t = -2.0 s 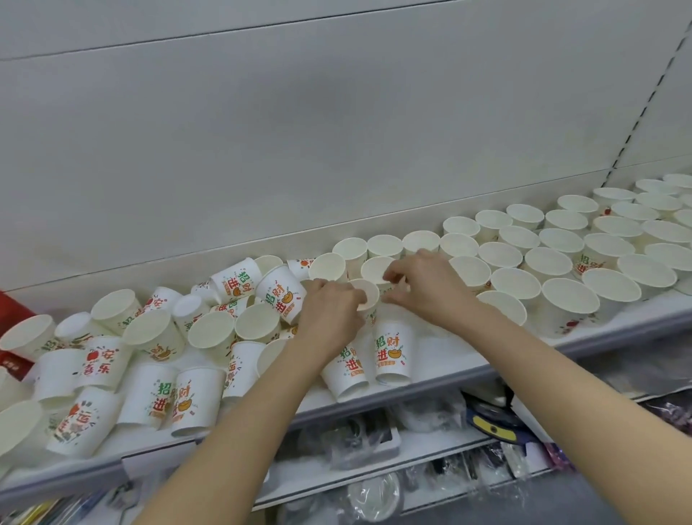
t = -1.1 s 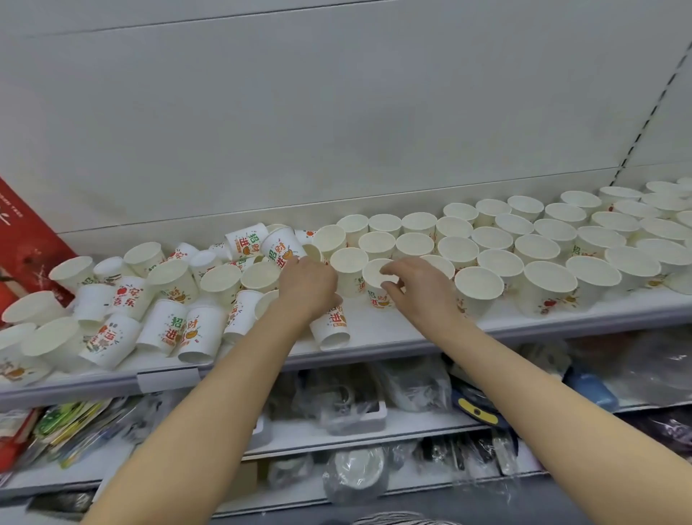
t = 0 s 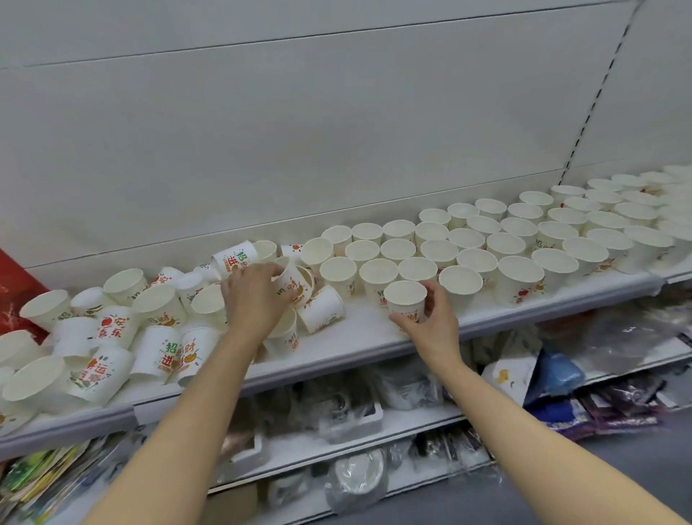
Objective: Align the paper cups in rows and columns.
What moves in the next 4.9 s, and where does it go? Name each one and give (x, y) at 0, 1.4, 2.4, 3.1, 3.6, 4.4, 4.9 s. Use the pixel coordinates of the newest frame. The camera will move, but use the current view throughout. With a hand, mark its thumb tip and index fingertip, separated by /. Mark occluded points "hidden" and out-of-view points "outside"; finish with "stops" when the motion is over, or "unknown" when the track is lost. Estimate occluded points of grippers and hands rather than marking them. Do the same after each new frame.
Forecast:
white printed paper cup: (405, 301) (401, 314) stops
white printed paper cup: (290, 284) (369, 319) (353, 320) (326, 295) stops
white printed paper cup: (321, 308) (332, 305) (293, 280) stops
white printed paper cup: (304, 284) (304, 284) (300, 290) (299, 286) (255, 290) stops
white printed paper cup: (236, 258) (236, 258) (236, 258) (236, 258) (252, 255) (237, 241) (233, 234)
left hand: (292, 284)/(281, 269) (324, 296)/(327, 292) (296, 285)/(309, 281) (303, 267)/(299, 267) (259, 266)/(254, 242) (248, 248)/(236, 236) (244, 240)/(234, 234)
right hand: (388, 316)/(417, 282) (353, 332)/(385, 294) (333, 328)/(344, 294) (324, 257)/(324, 260) (296, 241)/(289, 241) (294, 248)/(289, 253) (303, 240)/(293, 240)

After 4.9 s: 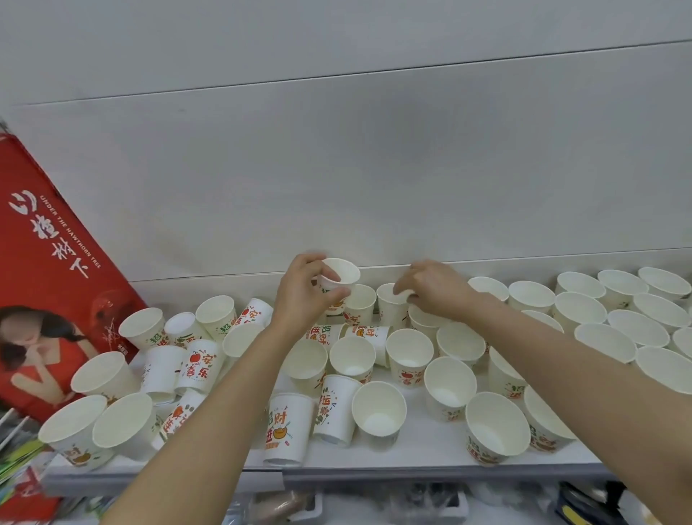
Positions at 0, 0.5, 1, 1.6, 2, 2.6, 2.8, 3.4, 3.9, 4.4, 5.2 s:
white printed paper cup: (337, 281) (398, 295) (440, 438) (413, 433) (409, 432) (417, 435) stops
white printed paper cup: (378, 413) (378, 413) (379, 413) (381, 387) stops
white printed paper cup: (337, 408) (337, 408) (337, 408) (337, 408) (337, 408) (337, 409) (343, 407) (343, 396) (359, 420) (337, 415) (337, 418)
white printed paper cup: (288, 429) (288, 429) (288, 429) (288, 429) (288, 429) (290, 422) (300, 421) (284, 404) (277, 404) (279, 409) (279, 409)
left hand: (348, 291)/(338, 282) (366, 309)/(365, 282) (364, 423)/(370, 418) (337, 394)/(341, 363) (331, 383)/(331, 358) (298, 430)/(296, 385) (308, 438)/(304, 379) (287, 420)/(272, 412) (282, 414)/(271, 413) (284, 379)/(284, 360) (332, 329)/(352, 323)
right hand: (409, 294)/(398, 291) (386, 313)/(400, 267) (417, 466)/(446, 386) (390, 444)/(442, 391) (392, 438)/(419, 396) (344, 412)/(349, 379) (341, 411)/(349, 382) (324, 398)/(336, 368) (335, 401)/(336, 399) (335, 426)/(336, 422) (394, 315)/(405, 315)

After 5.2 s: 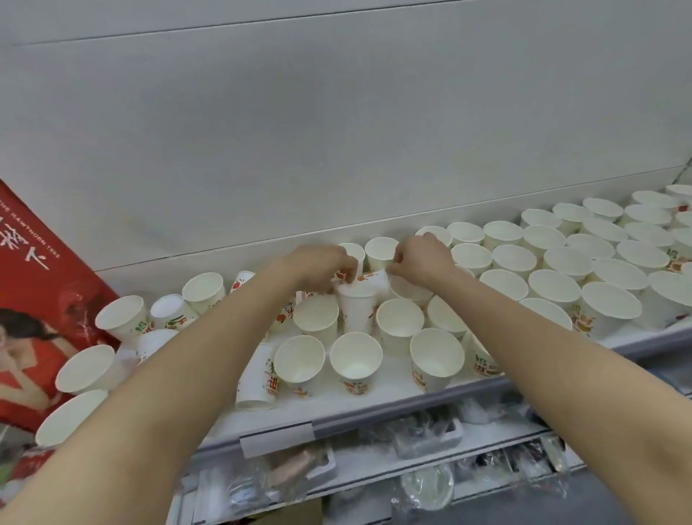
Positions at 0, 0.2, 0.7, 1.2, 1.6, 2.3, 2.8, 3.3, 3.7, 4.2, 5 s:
white printed paper cup: (320, 288) (321, 289) (311, 291) (336, 282) (335, 284) hidden hidden hidden hidden hidden hidden
white printed paper cup: (243, 281) (243, 281) (243, 281) (243, 281) (241, 273) (237, 254) (209, 243) (258, 255) (261, 264) (274, 282) (274, 275)
white printed paper cup: (245, 319) (245, 319) (245, 319) (245, 319) (245, 319) (245, 319) (245, 319) (245, 319) (245, 319) (250, 318) (264, 311)
left hand: (331, 287)/(349, 279) (329, 293)/(344, 282) (324, 283)/(326, 279) (338, 288)/(336, 285) (272, 264)/(274, 258) (231, 261)/(216, 242) (210, 261)/(212, 253) (267, 277)/(251, 227) (254, 290)/(240, 234) (239, 321)/(242, 320) (250, 293)/(250, 269)
right hand: (389, 264)/(398, 264) (376, 261)/(393, 259) (364, 268)/(381, 259) (381, 275)/(373, 278) (370, 259)/(361, 259) (294, 264)/(311, 261) (305, 261)/(290, 254) (299, 255)/(293, 235) (265, 264)/(263, 261) (281, 285)/(275, 284) (277, 292)/(272, 289)

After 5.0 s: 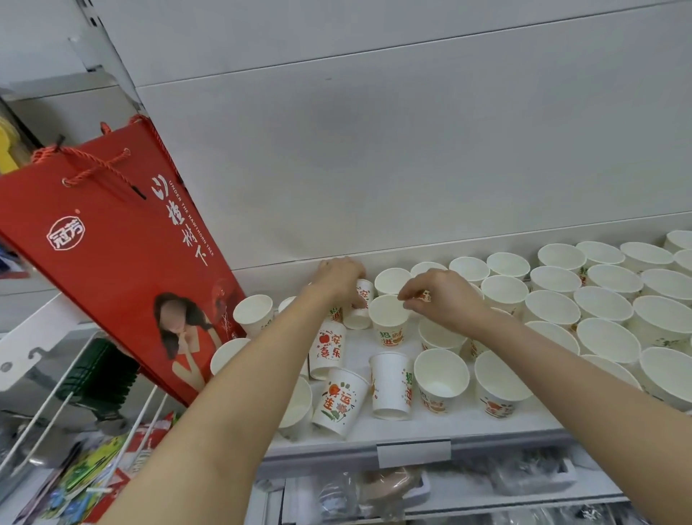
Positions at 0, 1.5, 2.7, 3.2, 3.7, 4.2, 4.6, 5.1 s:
white printed paper cup: (391, 383) (381, 379) (394, 390) (390, 398) (383, 418) (396, 403) stops
white printed paper cup: (233, 410) (233, 410) (233, 410) (237, 408) (293, 406) stops
left hand: (365, 301)/(363, 277) (304, 405)/(297, 380) (351, 403)/(348, 396) (251, 435)/(239, 409) (300, 422)/(293, 418) (288, 345)/(288, 324) (288, 343)/(294, 333) (281, 363)/(285, 359)
right hand: (405, 301)/(399, 298) (360, 372)/(363, 359) (395, 416)/(397, 402) (372, 423)/(382, 399) (348, 425)/(354, 399) (300, 413)/(303, 392) (329, 328)/(336, 319) (331, 332)/(331, 330)

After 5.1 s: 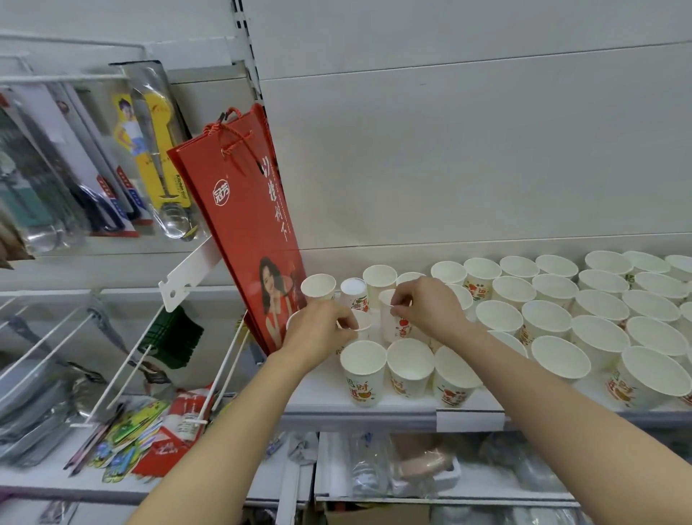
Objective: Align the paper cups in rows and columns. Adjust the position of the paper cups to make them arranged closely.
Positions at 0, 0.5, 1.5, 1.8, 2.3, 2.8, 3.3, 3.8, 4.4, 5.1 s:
white printed paper cup: (396, 314) (406, 317) (406, 318) (406, 318) (406, 318) (406, 318) (406, 318) (406, 318) (406, 318) (410, 313)
white printed paper cup: (354, 293) (358, 300) (397, 239) (411, 250) (396, 253) (361, 279) (352, 297) stops
left hand: (352, 331)/(354, 328) (358, 300)/(358, 281) (383, 241)/(379, 247) (387, 302)/(387, 263) (367, 284)/(369, 277) (326, 314)/(317, 297) (310, 329)/(310, 310) (345, 296)/(344, 278) (392, 281)/(391, 286) (400, 316)/(405, 315)
right hand: (395, 309)/(395, 307) (402, 294)/(402, 294) (404, 237)/(400, 234) (416, 256)/(413, 235) (399, 261)/(394, 236) (366, 287)/(352, 257) (358, 312)/(345, 279) (422, 282)/(411, 269) (485, 298)/(465, 290) (469, 335)/(451, 336)

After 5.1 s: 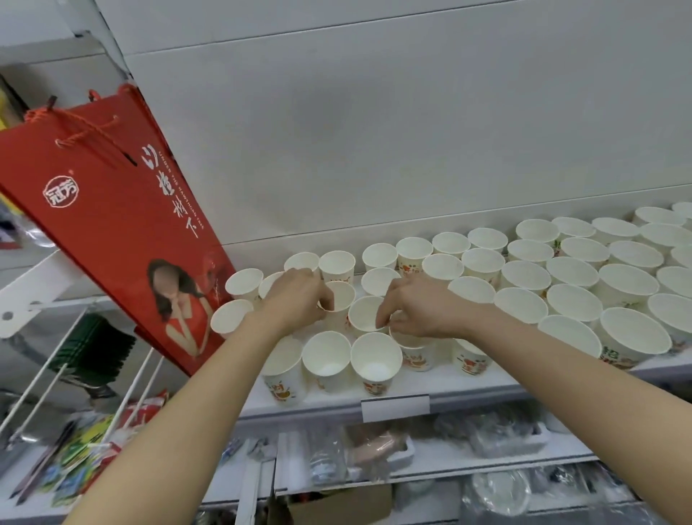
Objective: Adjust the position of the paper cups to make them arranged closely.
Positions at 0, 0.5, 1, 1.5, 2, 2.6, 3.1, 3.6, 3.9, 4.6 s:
white printed paper cup: (275, 286) (275, 286) (275, 286) (275, 286) (275, 286) (286, 282) (286, 281) (285, 276) (284, 274) (293, 276)
white printed paper cup: (303, 272) (303, 272) (302, 273) (305, 272) (322, 271) hidden hidden hidden hidden (328, 268)
white printed paper cup: (244, 285) (244, 285) (252, 283) (256, 281) (257, 280) (262, 280) (261, 280) (262, 281) (261, 279) (244, 274)
left hand: (325, 307)/(332, 305) (248, 312)/(253, 300) (228, 282)/(238, 274) (238, 280)/(248, 276) (251, 287)/(251, 278) (256, 284)/(257, 279) (240, 277)/(253, 274) (251, 284)/(256, 276) (245, 279)/(255, 270) (290, 272)/(296, 266)
right hand: (391, 320)/(375, 324) (395, 310)/(380, 307) (314, 278)/(299, 270) (322, 266)/(310, 263) (324, 269)/(319, 266) (305, 277)/(298, 279) (298, 279)/(294, 281) (297, 277)/(294, 275) (298, 267)/(295, 261) (340, 265)/(332, 268)

